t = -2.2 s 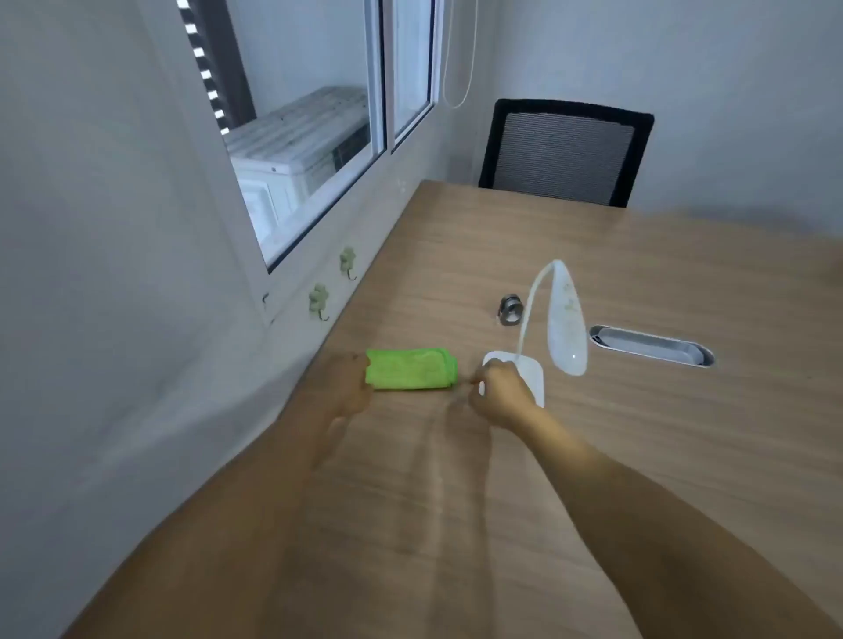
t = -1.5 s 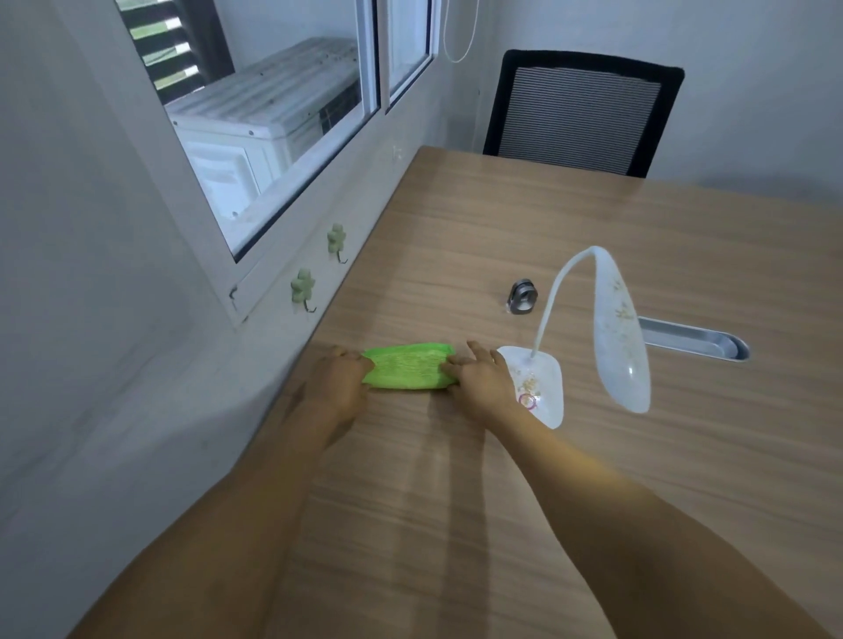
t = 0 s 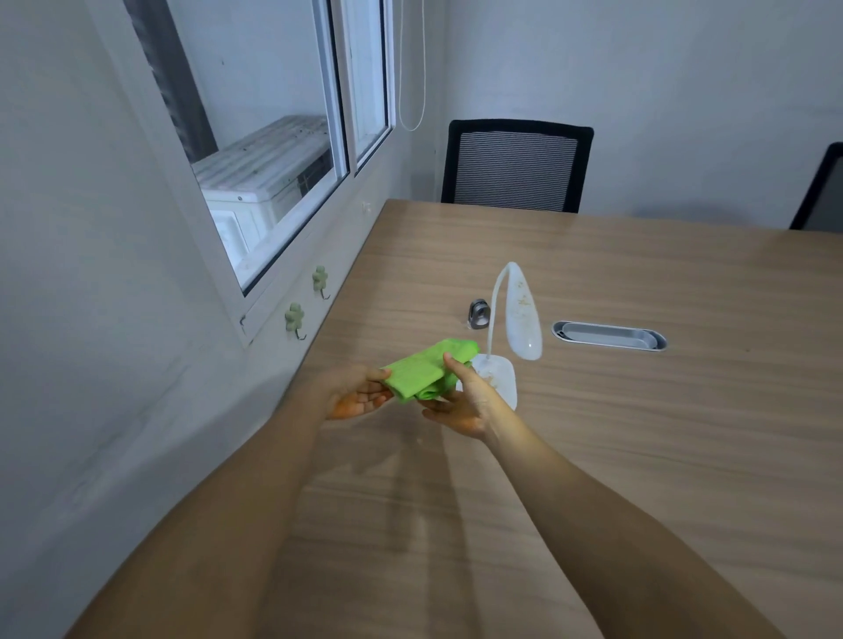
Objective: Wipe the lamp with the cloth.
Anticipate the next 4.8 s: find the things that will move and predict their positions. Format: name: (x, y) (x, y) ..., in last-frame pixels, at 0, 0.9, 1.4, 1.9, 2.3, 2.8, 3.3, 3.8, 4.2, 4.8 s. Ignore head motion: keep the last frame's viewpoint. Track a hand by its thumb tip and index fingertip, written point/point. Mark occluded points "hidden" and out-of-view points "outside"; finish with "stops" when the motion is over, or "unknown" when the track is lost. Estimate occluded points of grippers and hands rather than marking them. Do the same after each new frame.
green cloth: (428, 370) (596, 331) (543, 283) (542, 375) (524, 298) (512, 336) (519, 348) (527, 284) (503, 349) (526, 319)
left hand: (392, 377)/(395, 381) (497, 250)/(478, 251) (522, 268)/(524, 267) (527, 259)/(518, 260) (531, 265)/(521, 267) (514, 260)/(516, 263) (513, 266)/(519, 269) (506, 274)/(516, 270) (513, 264)/(514, 265) (517, 268)/(519, 266)
right hand: (436, 359)/(432, 364) (604, 334)/(597, 310) (591, 313)/(553, 266) (611, 380)/(548, 356) (568, 303)/(530, 288) (571, 337)/(527, 319) (571, 371)/(530, 341) (579, 305)/(534, 274) (560, 348)/(516, 340) (567, 361)/(546, 316)

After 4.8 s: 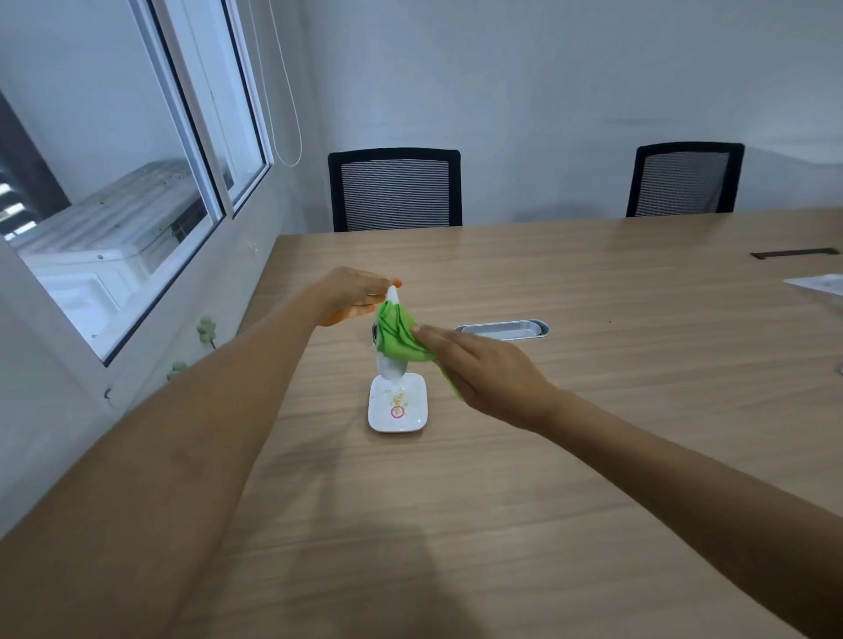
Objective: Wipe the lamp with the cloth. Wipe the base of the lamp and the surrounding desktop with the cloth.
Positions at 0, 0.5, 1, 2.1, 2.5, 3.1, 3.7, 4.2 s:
green cloth: (400, 335) (383, 364) (475, 376) (403, 432) (389, 399) (383, 409) (368, 420) (368, 402)
left hand: (395, 287)/(399, 285) (394, 288)/(400, 288) (392, 283)/(398, 288) (324, 463)/(310, 439) stops
right hand: (445, 365)/(417, 329) (436, 376)/(400, 363) (491, 361)/(483, 349) (435, 439)/(412, 429) (412, 408)/(394, 394) (411, 430)/(394, 413) (389, 422)/(378, 415) (384, 406)/(372, 392)

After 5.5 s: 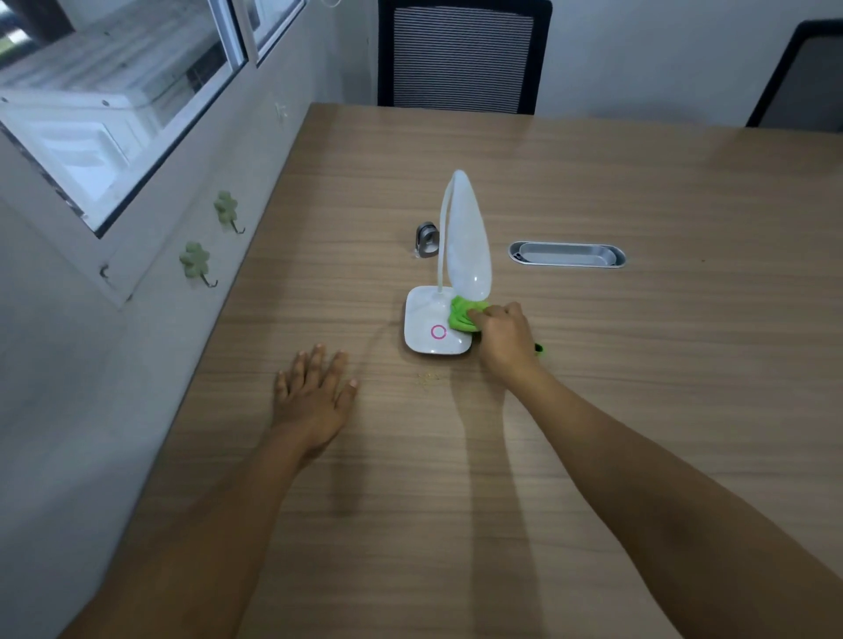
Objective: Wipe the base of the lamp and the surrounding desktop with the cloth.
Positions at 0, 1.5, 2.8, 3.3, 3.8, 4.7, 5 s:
green cloth: (466, 315) (383, 297) (463, 294) (462, 298) (460, 302) (460, 344) (491, 348)
left hand: (352, 380)/(341, 349) (321, 380)/(309, 348) stops
right hand: (487, 331)/(472, 312) (399, 305)/(397, 301) (474, 263)/(473, 256) unknown

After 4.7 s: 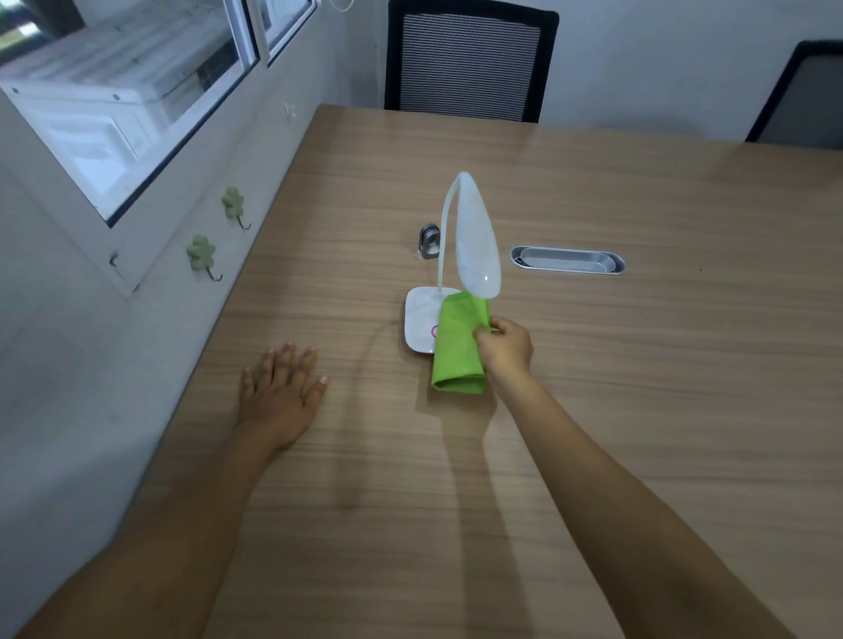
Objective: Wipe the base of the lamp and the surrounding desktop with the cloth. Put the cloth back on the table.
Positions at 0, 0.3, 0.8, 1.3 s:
green cloth: (460, 344) (490, 349) (353, 276) (350, 299)
right hand: (478, 331)/(477, 322) (510, 337)/(500, 336) (378, 281)/(362, 271) (356, 324)/(349, 313)

